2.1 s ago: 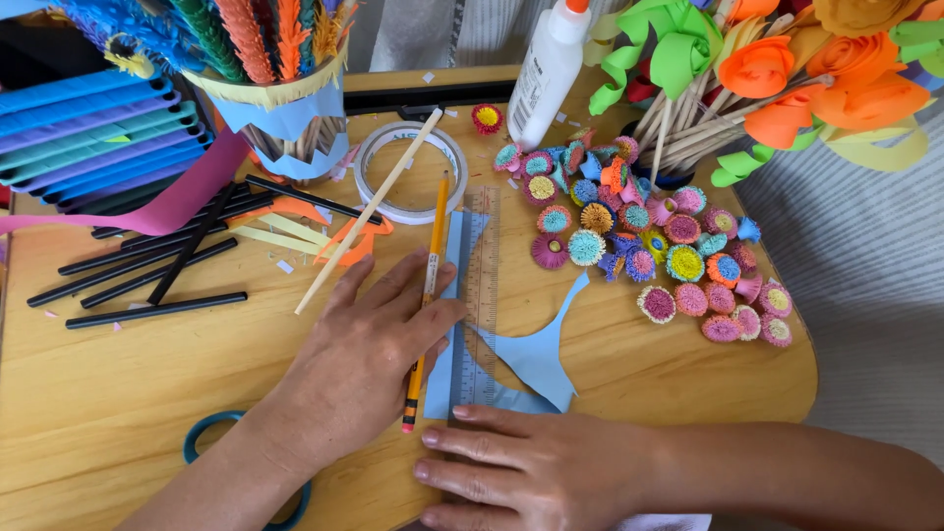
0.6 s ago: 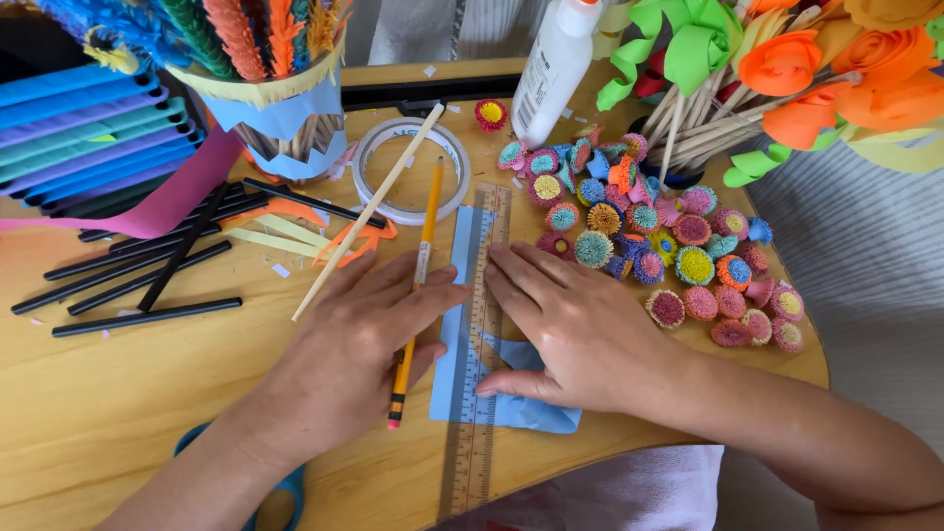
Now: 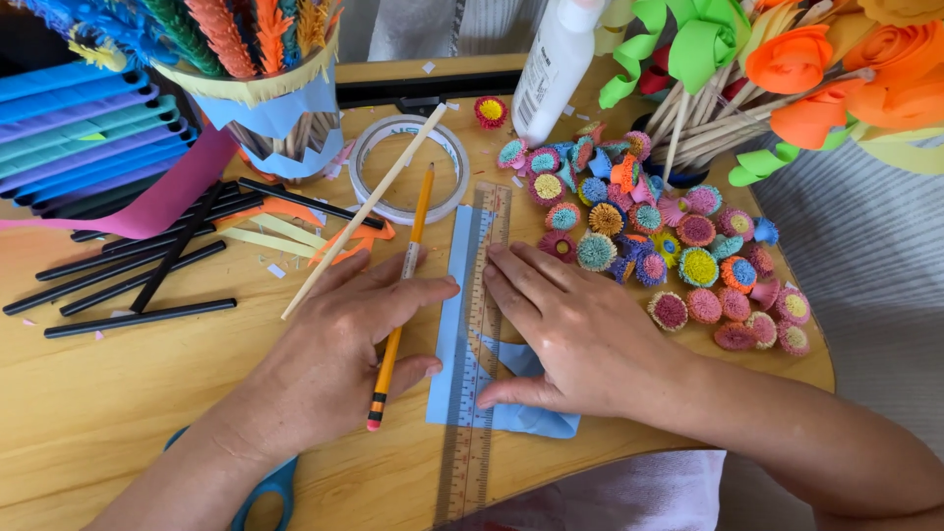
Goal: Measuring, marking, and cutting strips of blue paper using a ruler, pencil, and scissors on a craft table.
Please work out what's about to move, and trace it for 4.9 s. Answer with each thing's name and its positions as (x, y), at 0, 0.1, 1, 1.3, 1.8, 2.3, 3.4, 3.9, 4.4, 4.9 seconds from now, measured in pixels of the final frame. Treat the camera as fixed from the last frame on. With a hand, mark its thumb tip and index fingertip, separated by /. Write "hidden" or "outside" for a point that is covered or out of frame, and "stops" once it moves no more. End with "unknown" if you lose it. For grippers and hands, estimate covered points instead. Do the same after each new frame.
yellow pencil: (403, 295) (404, 296) (410, 300) (408, 300) (408, 299) (408, 301) (352, 321) (397, 303) (400, 296) (411, 296)
clear plastic ruler: (475, 351) (476, 351) (477, 354) (476, 354) (476, 353) (476, 355) (475, 364) stops
left hand: (436, 370)/(451, 290) (437, 367)/(450, 288) (443, 382)/(457, 299) (443, 383)/(454, 297) (441, 382)/(453, 300) (443, 383)/(453, 304) (410, 286)/(426, 255) (441, 273)/(442, 268) (443, 267)/(443, 266) (443, 272)/(441, 286)

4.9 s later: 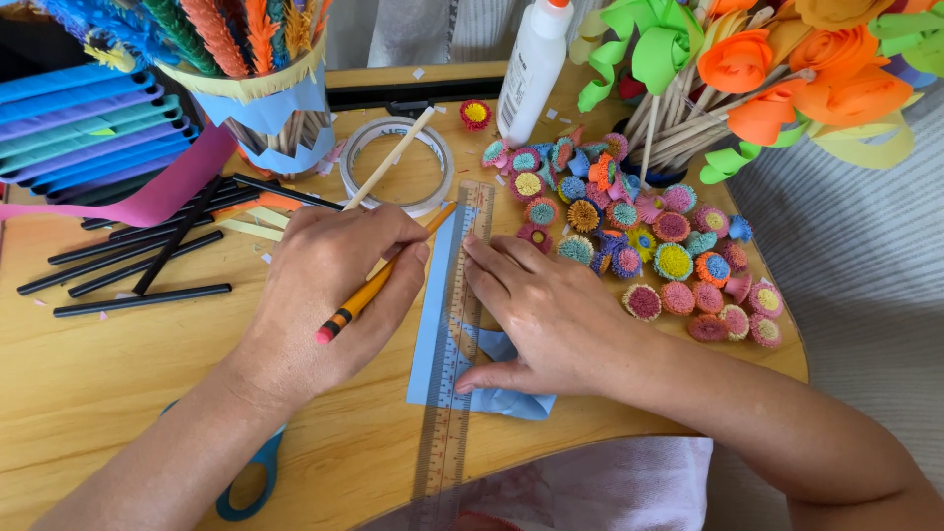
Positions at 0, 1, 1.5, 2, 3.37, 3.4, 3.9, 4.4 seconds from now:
yellow pencil: (386, 271) (344, 448) (382, 466) (399, 466) (234, 471) (234, 471) (135, 514) (234, 469)
clear plastic ruler: (456, 351) (455, 348) (454, 346) (446, 354) (361, 336) (366, 336) (321, 329) (324, 329)
light blue paper scrap: (460, 351) (460, 351) (460, 351) (460, 351) (386, 346) (381, 356) (366, 355) (443, 305)
left hand: (416, 250)/(414, 263) (383, 398)/(381, 426) (343, 466)/(343, 514) (385, 524)/(407, 505) outside outside (273, 514)/(274, 514) unknown
right hand: (454, 390)/(470, 264) (456, 387)/(470, 262) (455, 387)/(469, 262) (452, 373)/(461, 259) (496, 435)/(500, 434) (500, 478)/(483, 454) (402, 346)/(388, 301) (475, 343)/(448, 263)

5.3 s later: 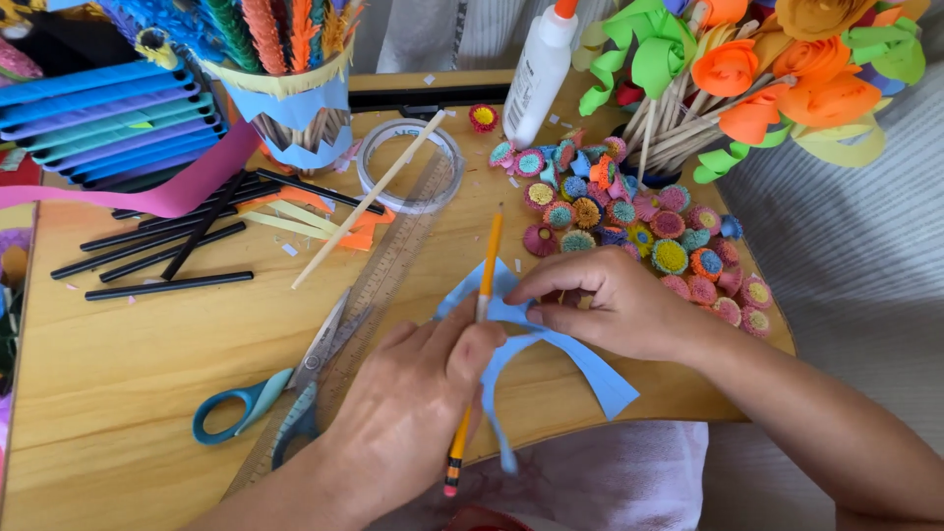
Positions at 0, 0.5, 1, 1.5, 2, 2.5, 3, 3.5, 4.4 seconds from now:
yellow pencil: (475, 351) (415, 397) (398, 435) (354, 438) (341, 427) (403, 402) (387, 404) (308, 365) (383, 427)
clear plastic ruler: (358, 317) (358, 317) (358, 317) (358, 317) (358, 317) (358, 317) (358, 317) (370, 297) (445, 347)
light blue paper scrap: (504, 307) (480, 310) (465, 327) (457, 321) (464, 306) (460, 309) (461, 305) (472, 300) (472, 300)
left hand: (461, 391)/(496, 342) (390, 430)/(416, 433) (379, 470)/(398, 496) (387, 500)/(355, 503) (375, 525)/(388, 449) (399, 430)/(405, 443) (439, 470)/(393, 433) (307, 383)/(339, 377) (393, 446)/(409, 445)
right hand: (528, 316)/(509, 307) (535, 299)/(514, 296) (521, 354)/(497, 313) (497, 362)/(469, 315) (483, 438)/(454, 363) (488, 430)/(455, 330) (489, 467)/(443, 352) (491, 476)/(437, 366) (498, 417)/(493, 311)

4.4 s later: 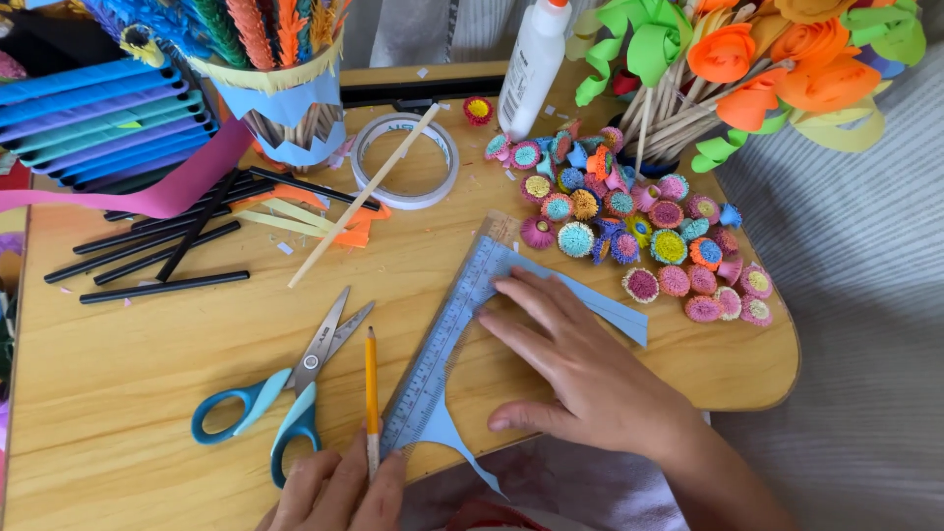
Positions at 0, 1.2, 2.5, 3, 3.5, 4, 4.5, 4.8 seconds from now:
yellow pencil: (373, 435) (383, 440) (407, 339) (401, 321) (370, 299) (425, 361) (404, 373) (287, 293)
clear plastic ruler: (434, 354) (446, 370) (450, 373) (481, 399) (493, 389) stops
light blue paper scrap: (466, 302) (466, 302) (465, 294) (431, 300) (394, 308) (396, 294) (472, 285) (483, 285)
left hand: (383, 454)/(400, 453) (425, 501)/(410, 459) (428, 369)/(451, 330) (425, 348)/(418, 332) (354, 295)/(382, 295) (437, 378)/(437, 339) (475, 419)/(443, 337) (264, 300)/(310, 271)
right hand: (490, 424)/(484, 315) (476, 397)/(473, 320) (463, 394)/(481, 322) (480, 383)/(497, 329) (500, 357)/(507, 301) (515, 369)/(432, 288) (472, 294)/(462, 274) (484, 302)/(468, 245)

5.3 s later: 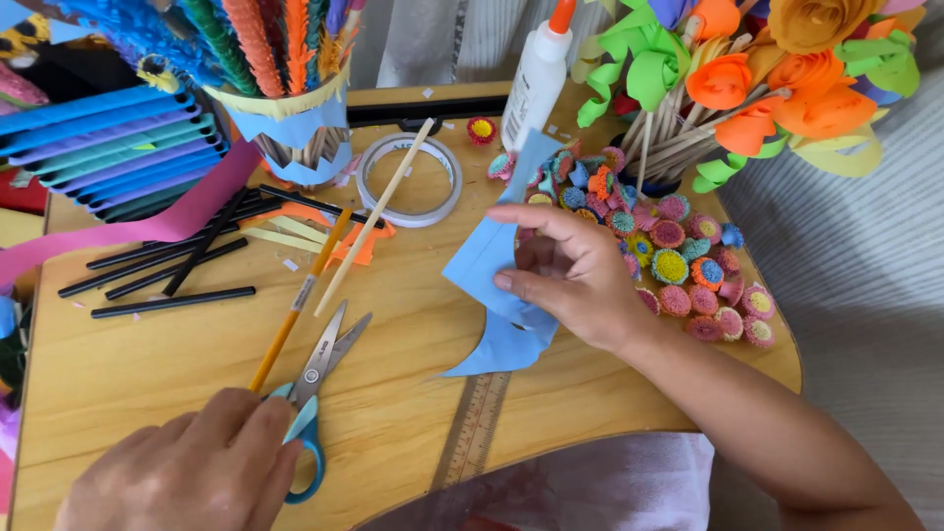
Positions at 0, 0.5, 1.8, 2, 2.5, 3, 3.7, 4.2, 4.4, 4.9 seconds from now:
light blue paper scrap: (487, 265) (506, 255) (505, 253) (522, 243) (530, 243) (525, 252) stops
teal-handled scissors: (302, 388) (309, 383) (338, 401) (381, 338) (449, 323) (449, 328) stops
left hand: (279, 427)/(265, 408) (296, 463)/(291, 376) (304, 462)/(316, 402) (396, 433)/(371, 361) (411, 398)/(438, 335) (413, 402)/(445, 335) (416, 405)/(448, 327) stops
right hand: (495, 283)/(492, 220) (510, 283)/(520, 194) (512, 285)/(520, 224) (524, 273)/(538, 213) (526, 280)/(540, 217) (506, 304)/(527, 241) stops

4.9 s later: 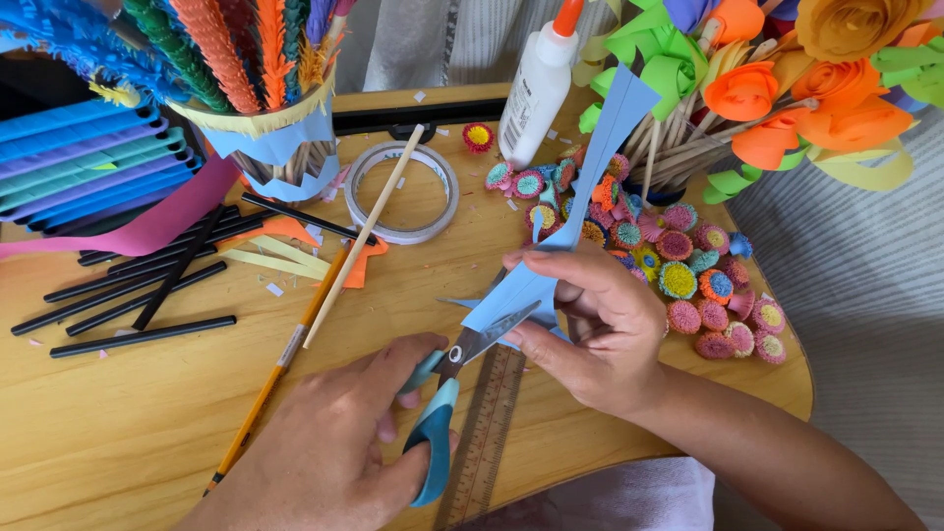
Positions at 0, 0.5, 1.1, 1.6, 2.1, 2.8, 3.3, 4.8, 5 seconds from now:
light blue paper scrap: (528, 280) (529, 279) (532, 278) (533, 276) (543, 257) (539, 258) (543, 254) (523, 270) (517, 274)
teal-handled scissors: (450, 366) (450, 366) (451, 366) (450, 367) (446, 365) (445, 377) (445, 378) (442, 383) (442, 386)
left hand: (413, 450)/(448, 357) (409, 448)/(440, 384) (408, 446)/(448, 370) (407, 440)/(453, 367) (400, 436)/(446, 363) (408, 448)/(446, 355) (403, 445)/(449, 367) (408, 443)/(446, 370) (411, 440)/(448, 370)
right hand: (509, 332)/(537, 263) (506, 330)/(535, 261) (505, 329)/(537, 258) (507, 329)/(537, 258) (537, 299)/(569, 231) (515, 323)/(523, 277) (512, 322)/(523, 268) (507, 325)/(523, 261) (503, 327)/(516, 268)

